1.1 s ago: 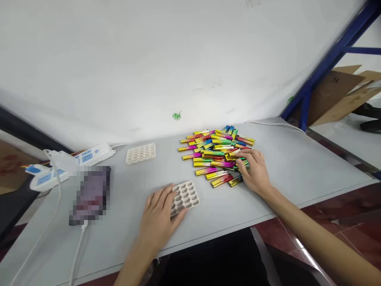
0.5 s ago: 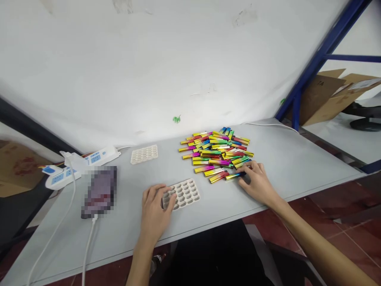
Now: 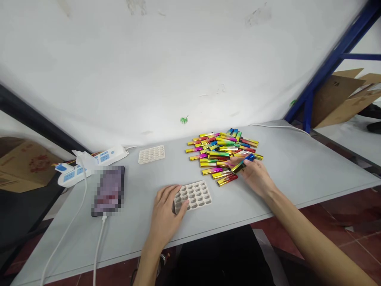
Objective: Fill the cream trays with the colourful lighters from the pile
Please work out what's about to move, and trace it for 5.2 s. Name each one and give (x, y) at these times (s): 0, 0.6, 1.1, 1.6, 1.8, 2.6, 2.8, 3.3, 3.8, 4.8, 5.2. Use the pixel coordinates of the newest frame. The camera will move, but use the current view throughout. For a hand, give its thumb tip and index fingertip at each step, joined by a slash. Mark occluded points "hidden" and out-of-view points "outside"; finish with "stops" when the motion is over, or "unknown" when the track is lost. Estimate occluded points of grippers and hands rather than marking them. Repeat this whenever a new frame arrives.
cream slotted tray: (193, 196) (199, 197) (197, 193) (200, 196) (201, 198) (199, 200) (199, 201) (200, 196) stops
blue and gold lighter: (243, 163) (240, 161) (241, 160) (225, 161) (191, 178) (183, 182) (183, 184) (184, 188) stops
red and gold lighter: (227, 180) (227, 180) (227, 180) (227, 180) (227, 180) (227, 180) (227, 180) (227, 180) (237, 178) (232, 168) (232, 168)
left hand: (184, 200)/(182, 187) (190, 203)/(187, 188) (188, 205)/(180, 183) (190, 209)/(182, 186) stops
right hand: (243, 160)/(239, 164) (238, 151)/(240, 168) (241, 149)/(241, 167) (225, 156)/(220, 162) (190, 177)/(192, 174) (183, 188)/(183, 181) (182, 189)/(183, 181) (228, 173)/(227, 171) (238, 170)/(238, 171) (231, 156)/(231, 174) (230, 158)/(230, 174)

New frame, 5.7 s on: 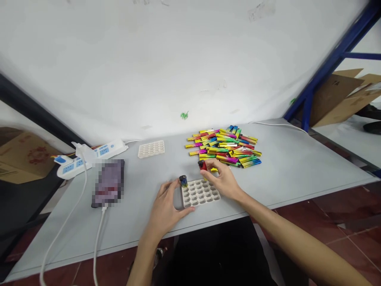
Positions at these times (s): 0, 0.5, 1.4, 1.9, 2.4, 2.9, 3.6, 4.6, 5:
red and gold lighter: (204, 168) (191, 176) stops
pink and gold lighter: hidden hidden hidden (228, 160) (232, 156) (214, 164) (219, 166) (219, 164) (207, 170)
right hand: (201, 171)/(203, 169) (188, 183)/(190, 174) (225, 171)/(223, 169) (230, 162)/(230, 157) (224, 155)/(222, 158) (211, 153)/(208, 160) (215, 156)/(220, 173) (222, 153)/(213, 167) (204, 171)/(209, 164)

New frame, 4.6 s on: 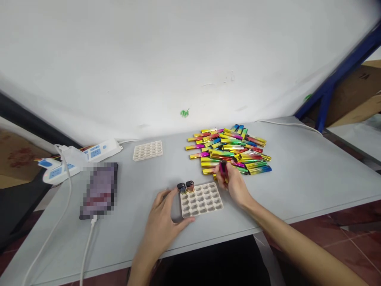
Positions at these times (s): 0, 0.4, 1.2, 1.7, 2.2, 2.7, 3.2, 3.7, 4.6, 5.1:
pink and gold lighter: (224, 172) (211, 180) (199, 185) stops
silver and gold lighter: (222, 176) (222, 176) (222, 176) (236, 174) (228, 165) (230, 166) (220, 166) (208, 180) (207, 183) (207, 183)
green and gold lighter: hidden hidden hidden hidden hidden hidden hidden (239, 169) (238, 172) (236, 159)
right hand: (228, 160)/(217, 175) (208, 182)/(213, 173) (225, 173)/(223, 171) (236, 165)/(239, 167) (226, 154)/(229, 172) (229, 154)/(230, 174) (221, 162)/(216, 168) (205, 182)/(208, 174) (241, 176)/(242, 171) (235, 157)/(234, 157)

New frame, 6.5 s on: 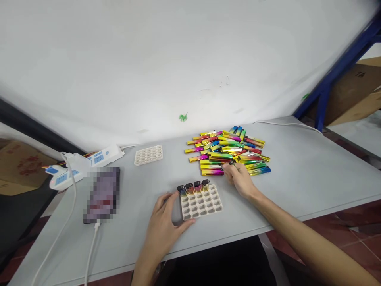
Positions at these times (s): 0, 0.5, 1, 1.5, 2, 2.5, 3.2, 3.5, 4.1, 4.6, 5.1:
cream slotted tray: (201, 203) (200, 203) (200, 203) (200, 203) (200, 202) (201, 202) (200, 202) (200, 202) (201, 202) (200, 203) (193, 210)
green and gold lighter: (230, 166) (232, 167) (224, 168) (213, 180) (213, 181) stops
magenta and gold lighter: (212, 172) (212, 172) (212, 172) (212, 172) (212, 172) (212, 172) (232, 171) (236, 172) (236, 172) (226, 183) (183, 196)

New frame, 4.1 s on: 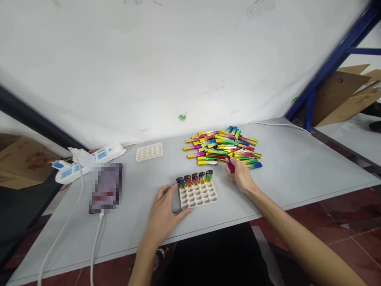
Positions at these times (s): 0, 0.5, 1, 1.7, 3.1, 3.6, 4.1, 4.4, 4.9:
cream slotted tray: (198, 195) (198, 195) (190, 201) (198, 194) stops
magenta and gold lighter: (230, 166) (220, 174) (182, 188) stops
blue and gold lighter: (254, 166) (254, 166) (254, 166) (254, 166) (222, 164) (227, 165) (226, 166) (226, 165) (218, 168)
right hand: (229, 157)/(231, 173) (217, 174)/(219, 171) (181, 193)/(182, 185) (254, 169)/(260, 169) (221, 157)/(220, 168) (228, 154)/(228, 172) (228, 155)/(227, 172) (230, 154)/(221, 169) (219, 166)/(220, 163)

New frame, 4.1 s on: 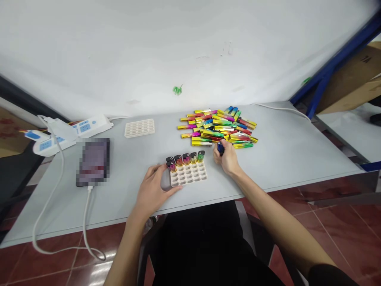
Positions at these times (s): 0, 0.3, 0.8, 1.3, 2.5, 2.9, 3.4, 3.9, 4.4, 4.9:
blue and gold lighter: (220, 148) (220, 147) (212, 150) (184, 166) (179, 165) stops
right hand: (223, 136)/(220, 154) (226, 136)/(214, 151) (213, 147)/(215, 144) (186, 169)/(184, 163) (217, 138)/(218, 135) (220, 146)/(223, 144) (216, 135)/(219, 138) (224, 133)/(224, 154) stops

